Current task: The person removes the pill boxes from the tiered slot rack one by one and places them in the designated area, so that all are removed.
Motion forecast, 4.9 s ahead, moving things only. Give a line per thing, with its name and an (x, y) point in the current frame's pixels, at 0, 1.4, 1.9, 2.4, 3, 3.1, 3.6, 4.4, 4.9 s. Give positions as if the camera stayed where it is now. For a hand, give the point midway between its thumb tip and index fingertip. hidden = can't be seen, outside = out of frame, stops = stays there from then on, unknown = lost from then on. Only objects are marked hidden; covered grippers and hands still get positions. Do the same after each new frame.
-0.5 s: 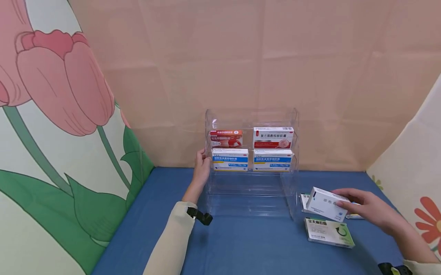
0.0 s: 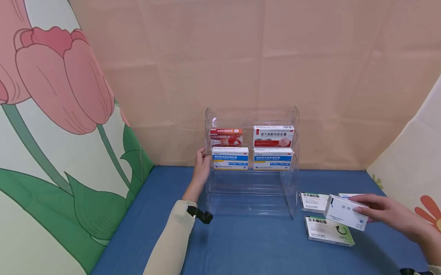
white pill box with gray lettering: (347, 213) hidden hidden (380, 231) stops

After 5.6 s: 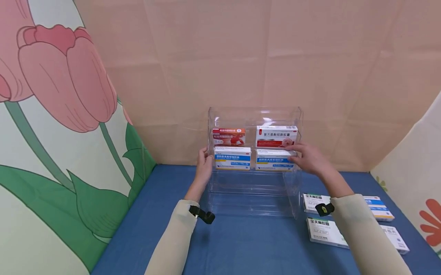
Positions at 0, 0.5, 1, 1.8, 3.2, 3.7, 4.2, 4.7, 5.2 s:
blue, white and yellow pill box: (275, 159) (277, 156) (280, 149) (281, 167) (283, 207) (282, 224) (282, 234) stops
right hand: (283, 155) (286, 150) (288, 146) (291, 159) (290, 198) (288, 212) (288, 222) (288, 224) (292, 220)

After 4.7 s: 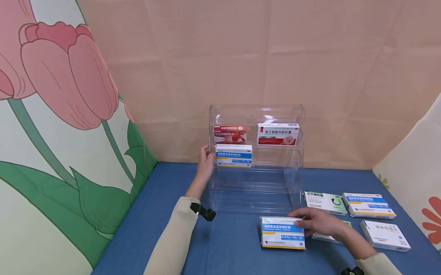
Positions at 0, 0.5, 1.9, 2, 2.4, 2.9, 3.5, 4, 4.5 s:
right hand: (288, 221) (293, 217) (266, 163) (264, 161) (258, 153) (251, 147) (247, 148) (244, 151) unknown

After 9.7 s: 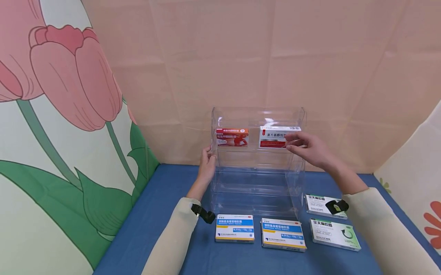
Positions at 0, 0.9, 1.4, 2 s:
right hand: (283, 144) (294, 127) (292, 126) unknown

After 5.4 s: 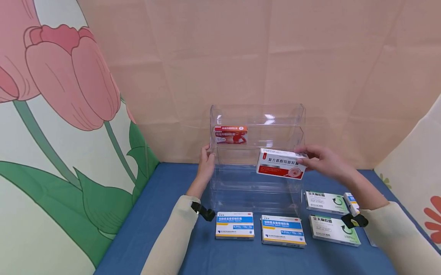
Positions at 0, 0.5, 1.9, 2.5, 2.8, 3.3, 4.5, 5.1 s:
white and red pill box: (282, 163) (274, 182) (258, 220) (244, 243) (239, 248) (234, 255) stops
right hand: (291, 157) (284, 176) (266, 211) (253, 232) (249, 237) (243, 244) (253, 216) (250, 181)

